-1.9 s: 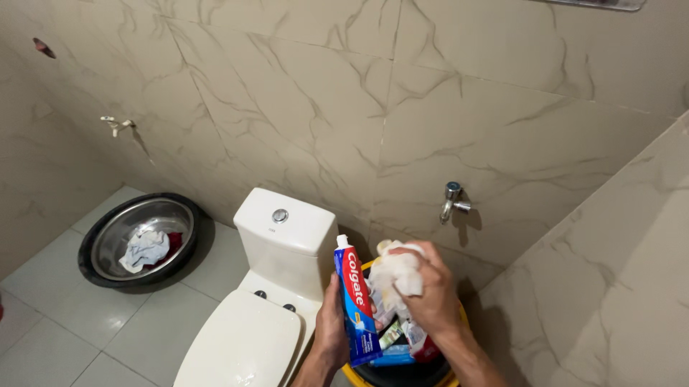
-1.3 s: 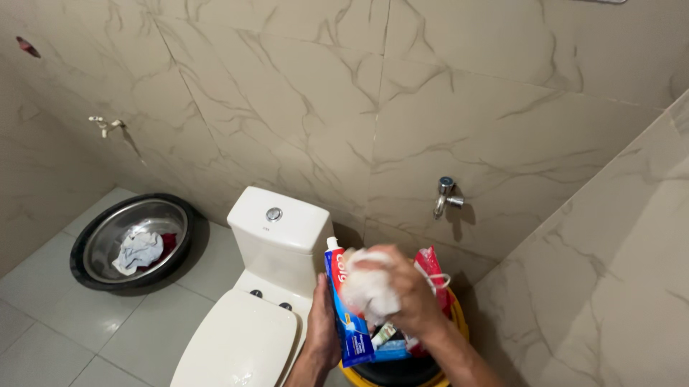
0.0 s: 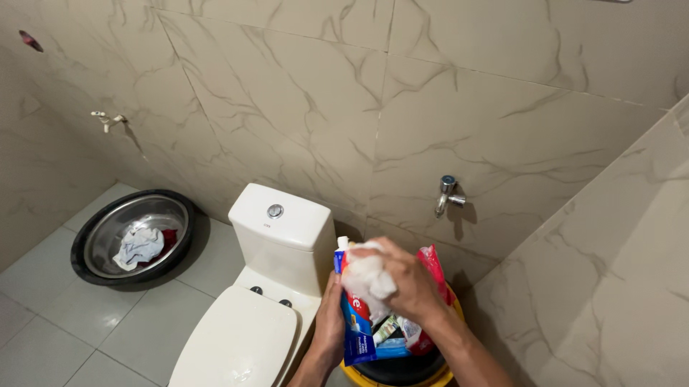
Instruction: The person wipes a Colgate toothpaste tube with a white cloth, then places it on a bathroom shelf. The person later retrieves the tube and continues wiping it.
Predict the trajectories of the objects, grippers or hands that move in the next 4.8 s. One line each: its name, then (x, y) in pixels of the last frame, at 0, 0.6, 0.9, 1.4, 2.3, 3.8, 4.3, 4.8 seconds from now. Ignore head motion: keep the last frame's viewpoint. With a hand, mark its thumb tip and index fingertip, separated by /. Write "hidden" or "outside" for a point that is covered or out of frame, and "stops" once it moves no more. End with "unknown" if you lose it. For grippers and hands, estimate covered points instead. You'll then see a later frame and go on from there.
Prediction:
white cloth: (367, 279) (365, 277) (386, 255) (370, 278) (373, 298) (381, 270) (366, 299) (371, 284)
left hand: (334, 276)/(349, 262) (339, 272)/(350, 257) (336, 270)/(350, 262) (348, 277)/(349, 257) (338, 271)/(346, 257) (336, 273)/(361, 282) (324, 269)/(348, 262) (330, 270)/(349, 257)
right hand: (370, 283)/(355, 252) (360, 280)/(354, 249) (388, 260)/(381, 223) (367, 262)/(354, 241) (364, 304)/(351, 272) (375, 260)/(370, 239) (365, 301)/(352, 273) (370, 284)/(356, 257)

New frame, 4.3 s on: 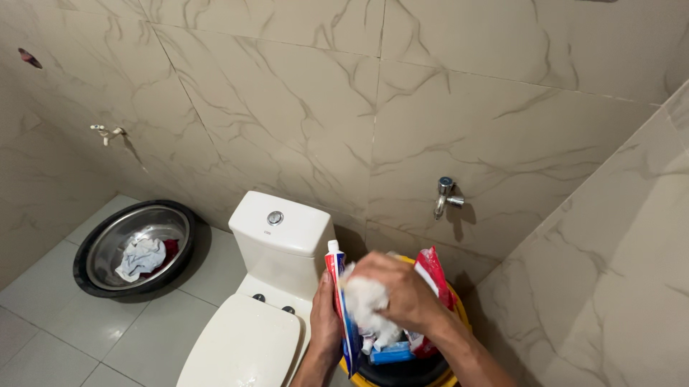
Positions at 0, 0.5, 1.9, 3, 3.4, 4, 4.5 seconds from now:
Colgate toothpaste tube: (343, 307) (347, 307) (349, 309) (343, 311) (349, 314) stops
white cloth: (366, 304) (371, 289) (373, 293) (368, 303) (365, 285) (375, 284) (381, 269)
left hand: (323, 275)/(348, 267) (329, 276)/(348, 262) (328, 276)/(346, 263) (326, 272)/(344, 268) (331, 275)/(354, 274) (347, 281)/(362, 271) (340, 276)/(362, 294)
right hand: (365, 307)/(351, 278) (369, 289)/(355, 262) (369, 291)/(358, 266) (358, 301)/(353, 280) (358, 280)/(351, 261) (372, 284)/(359, 261) (376, 263)/(376, 242)

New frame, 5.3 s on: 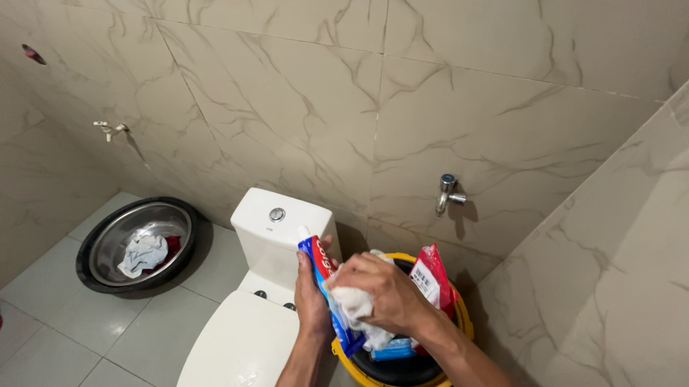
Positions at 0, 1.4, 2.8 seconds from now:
Colgate toothpaste tube: (328, 292) (335, 284) (356, 309)
white cloth: (353, 309) (361, 303) (385, 269)
left hand: (297, 253)/(327, 238) (308, 247)/(329, 240) (349, 272)/(357, 257)
right hand: (346, 310)/(333, 288) (348, 300)/(343, 280) (370, 260)/(375, 247)

